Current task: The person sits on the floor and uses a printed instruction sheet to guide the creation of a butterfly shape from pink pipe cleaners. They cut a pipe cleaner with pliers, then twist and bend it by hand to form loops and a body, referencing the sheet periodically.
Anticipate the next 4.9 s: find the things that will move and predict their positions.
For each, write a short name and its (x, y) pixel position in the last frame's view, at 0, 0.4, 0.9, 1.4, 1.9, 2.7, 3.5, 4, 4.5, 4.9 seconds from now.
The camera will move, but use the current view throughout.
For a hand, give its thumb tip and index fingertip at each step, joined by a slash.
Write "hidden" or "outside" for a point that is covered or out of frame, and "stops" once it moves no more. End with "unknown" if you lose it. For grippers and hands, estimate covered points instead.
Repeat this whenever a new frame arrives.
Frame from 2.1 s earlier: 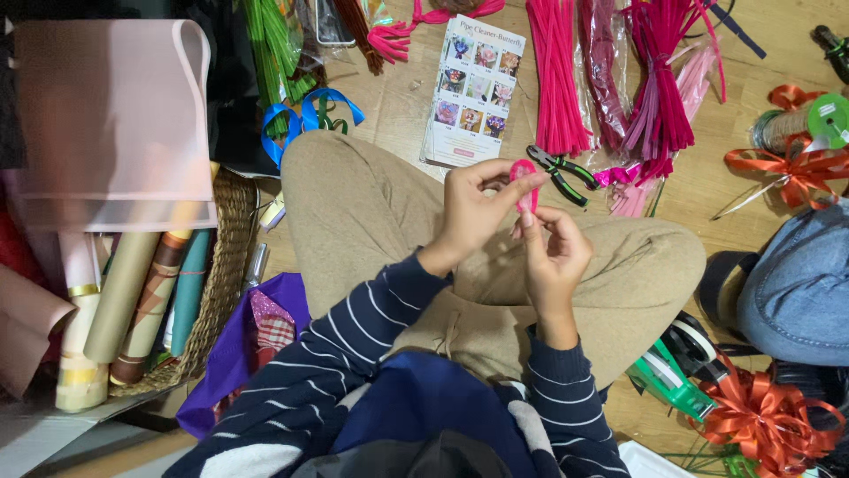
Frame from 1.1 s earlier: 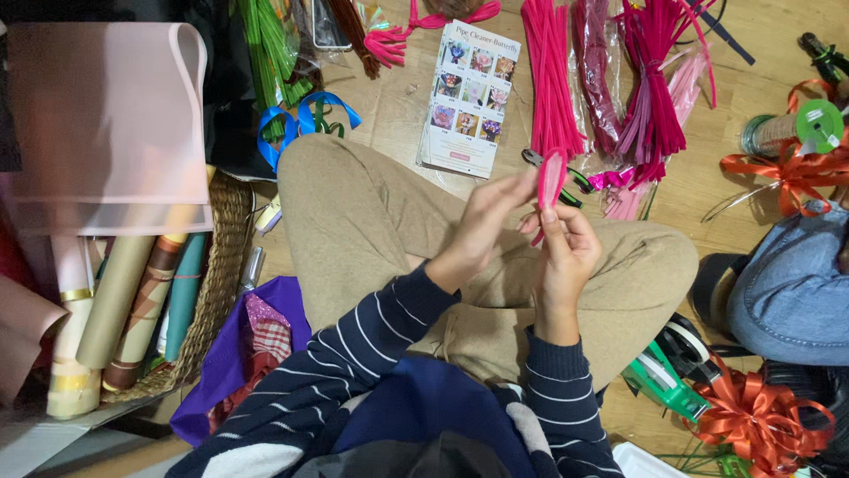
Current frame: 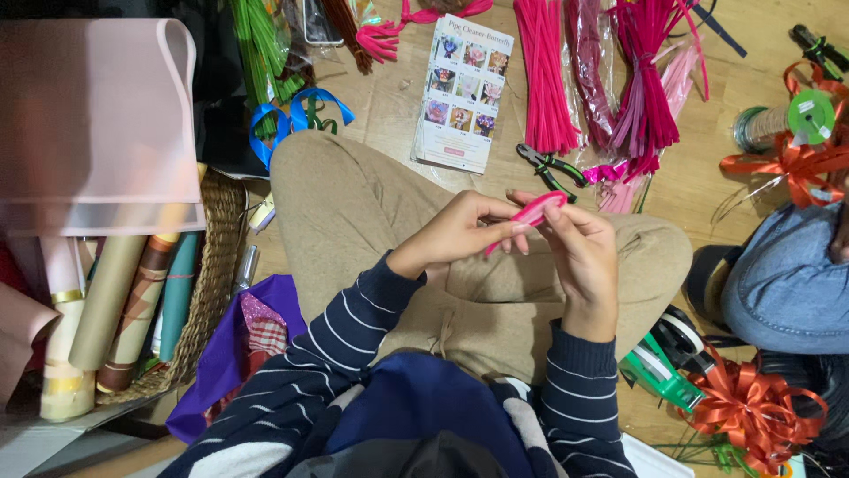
pink pipe cleaner loop: (531, 215) (531, 222) (525, 240) (519, 217) (510, 232) (508, 217) (504, 206) (495, 190) (506, 192) (504, 195)
left hand: (523, 231)/(537, 231) (514, 232)/(526, 241) (504, 248)/(507, 266) (502, 229)/(511, 227) (509, 229)/(514, 225) (512, 221)/(518, 214) (524, 200)/(524, 202) (513, 183)/(513, 182) (509, 180)/(507, 172) (504, 169)/(503, 167)
right hand: (548, 208)/(536, 201) (556, 215)/(533, 202) (532, 238)/(527, 229) (540, 221)/(538, 209) (527, 225)/(532, 233) (525, 213)/(533, 194) (531, 203)/(535, 197) (514, 184)/(518, 169) (512, 174)/(514, 166) (505, 174)/(506, 173)

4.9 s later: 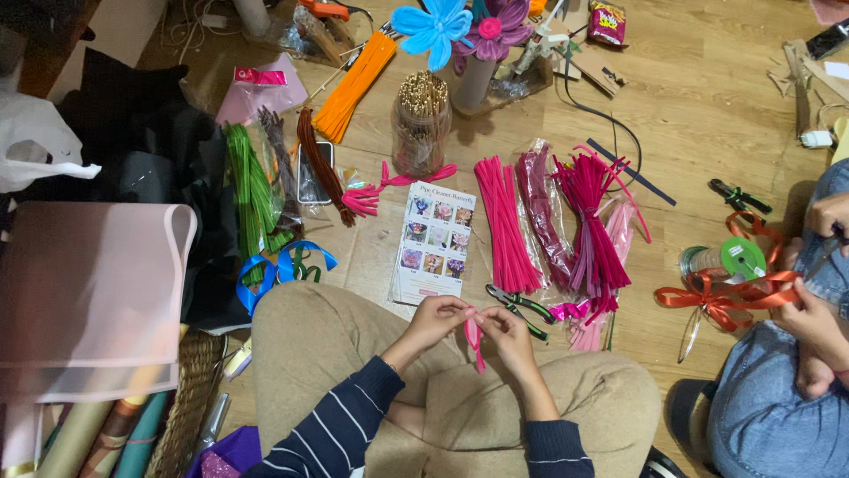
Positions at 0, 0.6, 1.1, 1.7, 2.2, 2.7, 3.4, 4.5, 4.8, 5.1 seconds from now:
pink pipe cleaner loop: (474, 336) (470, 332) (466, 322) (468, 315) (467, 315) (473, 317) (471, 325) (469, 329) stops
right hand: (473, 317)/(474, 316) (467, 321)/(467, 321) (459, 330)/(461, 326) (464, 322)/(463, 323) (463, 323)/(466, 325) (466, 316)/(469, 310) (472, 314)/(475, 311) (469, 317)/(474, 315) stops

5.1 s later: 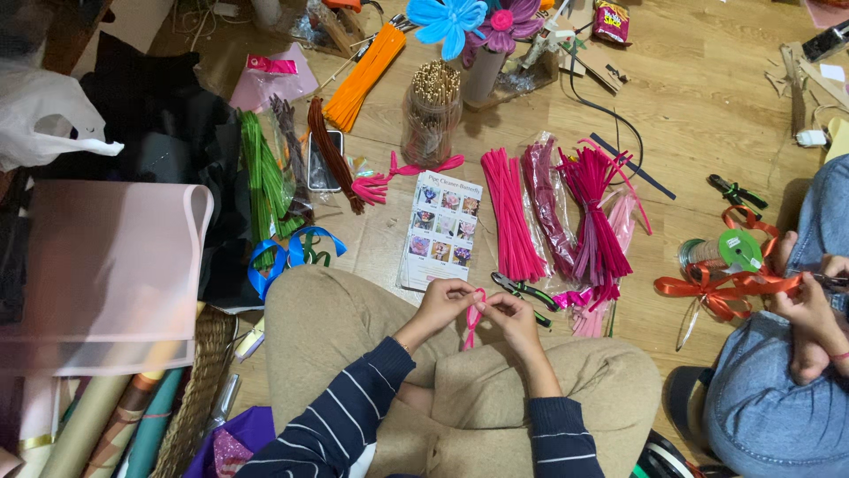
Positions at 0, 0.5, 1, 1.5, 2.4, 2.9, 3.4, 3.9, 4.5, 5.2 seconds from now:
pink pipe cleaner loop: (474, 315) (472, 318) (472, 314) (468, 312) (484, 295) (477, 306) (474, 307) stops
left hand: (481, 295)/(480, 290) (480, 300)/(481, 291) (479, 294)/(478, 285) (473, 296)/(474, 290) (478, 287)/(476, 277) (481, 296)/(482, 286) (480, 294)/(480, 284) (486, 312)/(485, 292) (483, 316)/(486, 306) (482, 313)/(487, 303)
right hand: (475, 304)/(480, 303) (474, 308)/(480, 305) (467, 312)/(468, 312) (464, 314)/(467, 316) (482, 299)/(486, 301) (490, 287)/(488, 287) (484, 290)/(487, 284) (489, 293)/(490, 288) stops

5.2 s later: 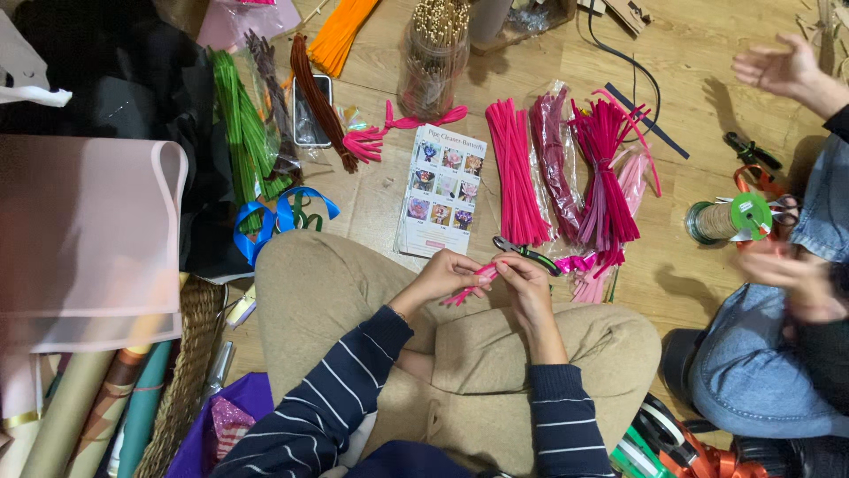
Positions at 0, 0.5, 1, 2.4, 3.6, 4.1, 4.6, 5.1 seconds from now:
pink pipe cleaner loop: (474, 280) (475, 281) (476, 271) (476, 281) (484, 231) stops
printed instruction sheet: (442, 193) (442, 193) (442, 193) (442, 193) (445, 192) (416, 179) (394, 185) (386, 180)
left hand: (486, 282)/(491, 271) (486, 280)/(486, 268) (483, 264)/(479, 251) (477, 266)/(476, 260) (456, 264)/(461, 233) (431, 247)/(433, 209) (426, 255)/(414, 215) (447, 247)/(430, 214)
right hand: (499, 264)/(496, 262) (487, 267)/(485, 267) (506, 257)/(499, 248) (473, 271)/(481, 264) (528, 221)/(534, 214) (535, 199)/(538, 197) (551, 206)/(550, 206) (578, 224)/(578, 216)

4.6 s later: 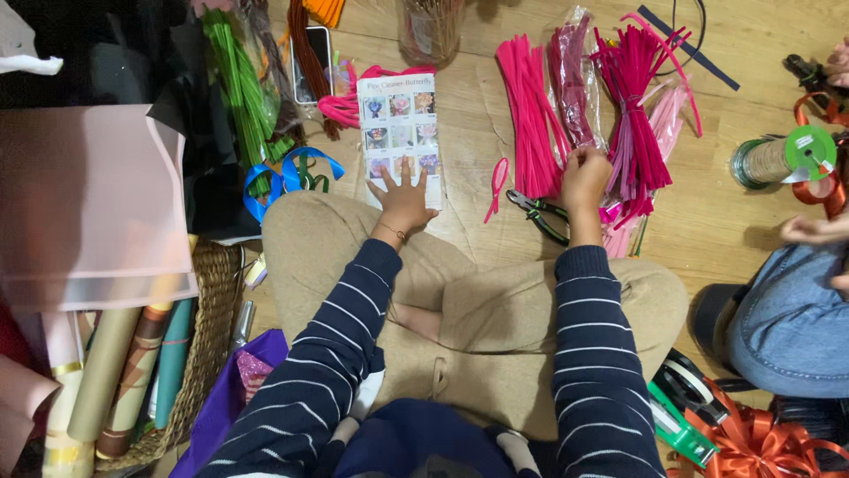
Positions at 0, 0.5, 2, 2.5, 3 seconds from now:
straight pink pipe cleaner: hidden (576, 124) (448, 186) stops
left hand: (436, 213)/(423, 173) (454, 203)/(437, 169) (458, 152)/(471, 166) (463, 164)/(469, 178) (462, 170)/(464, 191)
right hand: (572, 156)/(571, 156) (599, 173)/(600, 164) (450, 243)/(448, 234) (444, 245)/(443, 237) (447, 262)/(433, 236)

